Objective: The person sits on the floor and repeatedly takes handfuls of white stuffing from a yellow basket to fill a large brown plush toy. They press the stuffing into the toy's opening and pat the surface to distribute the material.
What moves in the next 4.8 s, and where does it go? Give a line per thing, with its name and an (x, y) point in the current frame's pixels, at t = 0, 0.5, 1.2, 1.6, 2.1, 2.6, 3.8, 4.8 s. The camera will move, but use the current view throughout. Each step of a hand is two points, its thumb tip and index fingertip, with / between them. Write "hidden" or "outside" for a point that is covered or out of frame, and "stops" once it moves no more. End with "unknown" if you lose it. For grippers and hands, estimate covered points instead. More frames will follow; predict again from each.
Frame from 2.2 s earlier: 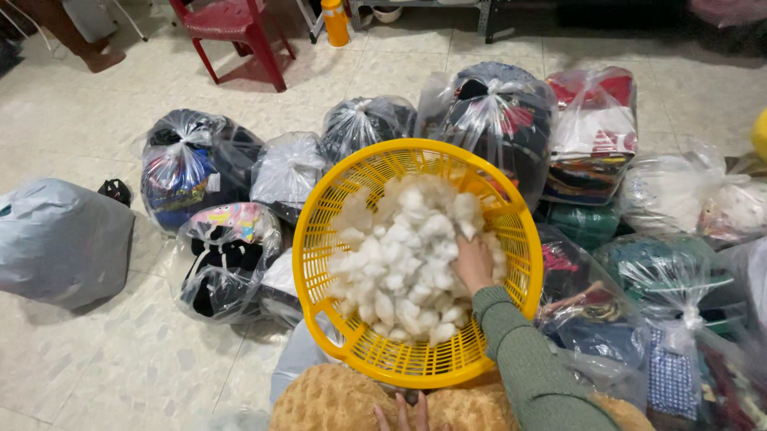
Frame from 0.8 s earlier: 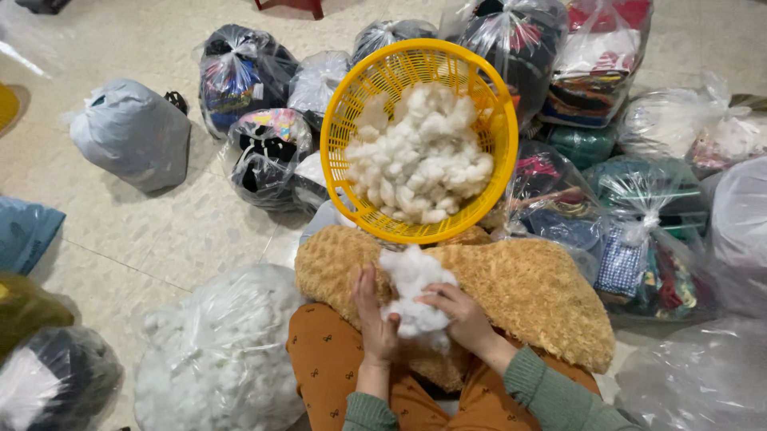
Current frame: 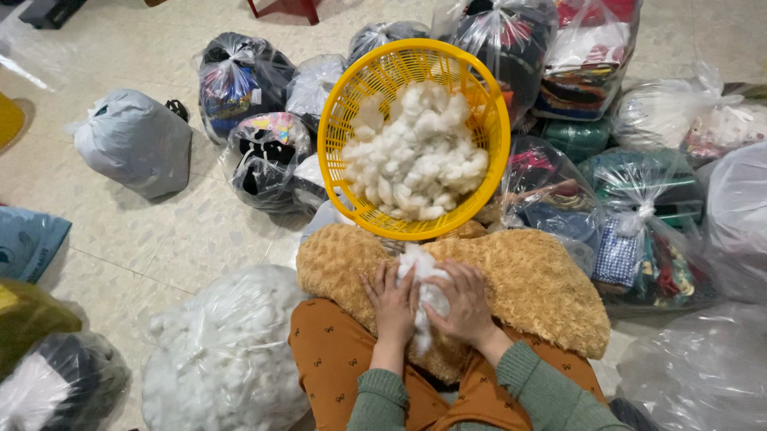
handful of white stuffing: (422, 287) (423, 289) (430, 309) (423, 314) (425, 315) (429, 315) (420, 309) (423, 311)
left hand: (420, 285)/(416, 266) (423, 288)/(420, 284) (420, 289)/(416, 303) (413, 287)/(398, 274) (421, 300)/(421, 288) (418, 287)/(418, 286) (398, 288)/(387, 262) (406, 292)/(384, 250)
right hand: (422, 303)/(427, 280) (427, 300)/(433, 299) (453, 295)/(444, 256) (429, 293)/(442, 246) (429, 295)/(431, 253) (428, 288)/(429, 274) (437, 291)/(440, 259) (436, 296)/(449, 241)

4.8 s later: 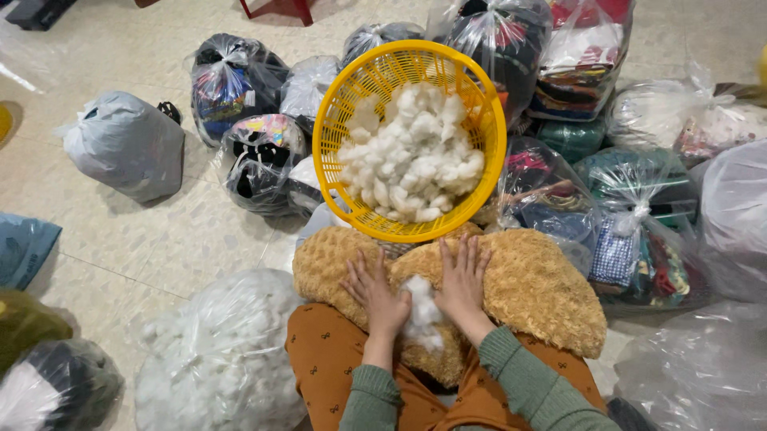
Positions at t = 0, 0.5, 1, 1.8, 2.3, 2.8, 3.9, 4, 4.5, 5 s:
left hand: (404, 290)/(381, 248) (418, 274)/(406, 240) (409, 265)/(407, 242) (411, 266)/(412, 263) (429, 290)/(420, 247) (435, 295)/(414, 247) (419, 292)/(417, 255) (413, 284)/(418, 254) (419, 288)/(414, 256) (413, 307)/(392, 260)
right hand: (434, 294)/(446, 239) (434, 280)/(443, 239) (427, 283)/(439, 232) (436, 294)/(441, 238) (448, 287)/(446, 236) (437, 291)/(438, 238) (434, 295)/(442, 242) (438, 297)/(440, 248) (446, 291)/(440, 263) (446, 287)/(439, 255)

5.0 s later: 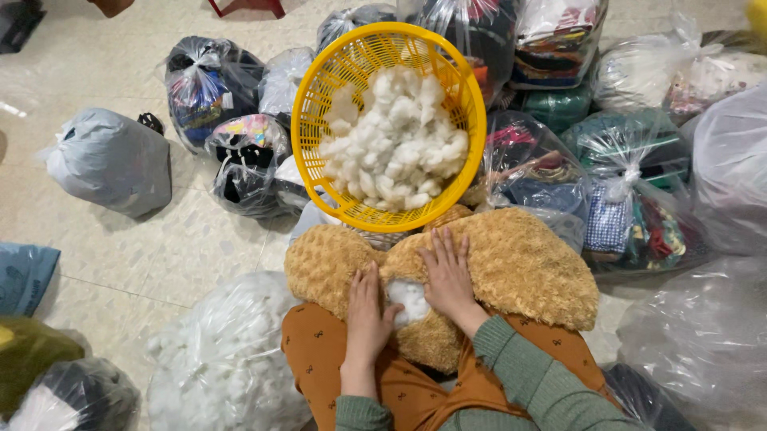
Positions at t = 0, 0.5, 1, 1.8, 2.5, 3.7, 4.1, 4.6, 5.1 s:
left hand: (399, 306)/(372, 262) (404, 316)/(378, 262) (399, 300)/(368, 255) (378, 288)/(377, 276) (395, 291)/(386, 278) (400, 320)/(393, 265) (407, 315)/(390, 260) (400, 292)/(391, 277) (406, 286)/(397, 274)
right hand: (433, 281)/(422, 250) (412, 305)/(397, 257) (419, 303)/(404, 262) (409, 288)/(410, 264) (417, 282)/(413, 264) (420, 286)/(408, 258) stops

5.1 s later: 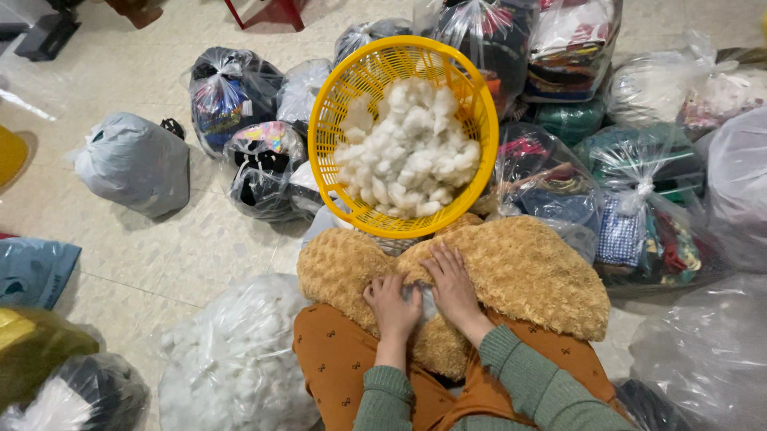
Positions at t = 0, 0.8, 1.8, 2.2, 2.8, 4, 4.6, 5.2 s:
left hand: (416, 287)/(407, 275) (415, 285)/(404, 277) (413, 287)/(403, 274) (414, 291)/(402, 279) (415, 301)/(403, 283) (352, 296)/(337, 253) (399, 287)/(347, 255) (362, 309)/(347, 258)

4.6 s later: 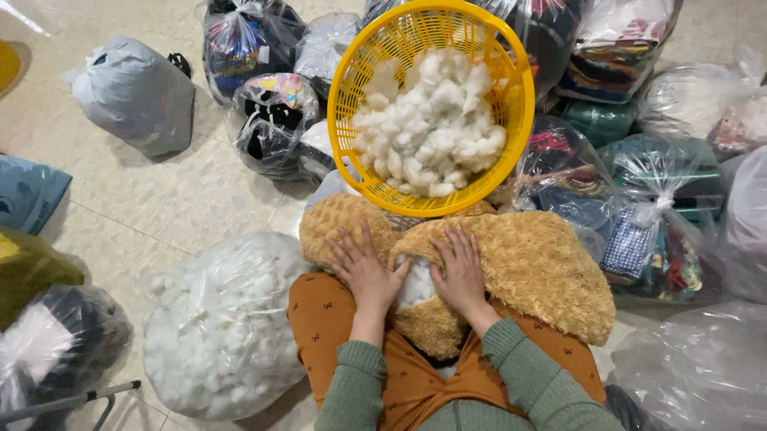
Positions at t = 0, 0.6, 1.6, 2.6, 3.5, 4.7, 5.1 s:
large brown plush toy: (467, 263) (471, 262) (463, 262) (465, 263) (456, 258) (436, 239) (441, 243)
left hand: (409, 262)/(361, 222) (368, 278)/(359, 225) (378, 274)/(356, 223) (371, 270)/(355, 227) (395, 265)/(364, 220) (424, 236)/(404, 206) (424, 234)/(405, 207)
right hand: (433, 265)/(433, 238) (432, 264)/(431, 238) (415, 273)/(422, 242) (396, 250)/(386, 226) (399, 243)/(398, 220) (483, 154)/(490, 145) (477, 156)/(481, 154)

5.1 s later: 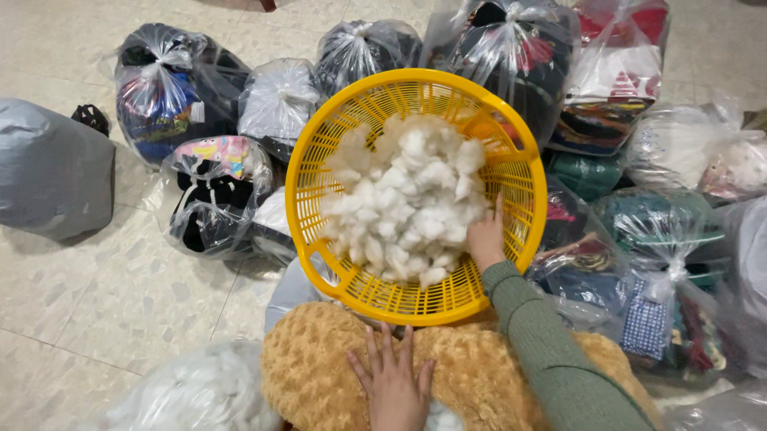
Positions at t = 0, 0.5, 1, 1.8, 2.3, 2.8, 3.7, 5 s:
large brown plush toy: (455, 377) (481, 397) outside outside (498, 423) (501, 424) (496, 415) (495, 417)
handful of white stuffing: (458, 224) (481, 231) (462, 380) (430, 418) outside outside outside outside
left hand: (431, 362)/(404, 327) (419, 365)/(398, 330) outside/(326, 414) outside (399, 412)/(394, 393) (414, 425)/(407, 422) (384, 412)/(335, 401) outside/(351, 405)
right hand: (473, 230)/(478, 226) (513, 230)/(513, 230) (529, 415)/(525, 388) outside/(445, 412) outside outside/(447, 423) (418, 391)/(400, 351) (430, 402)/(403, 349)

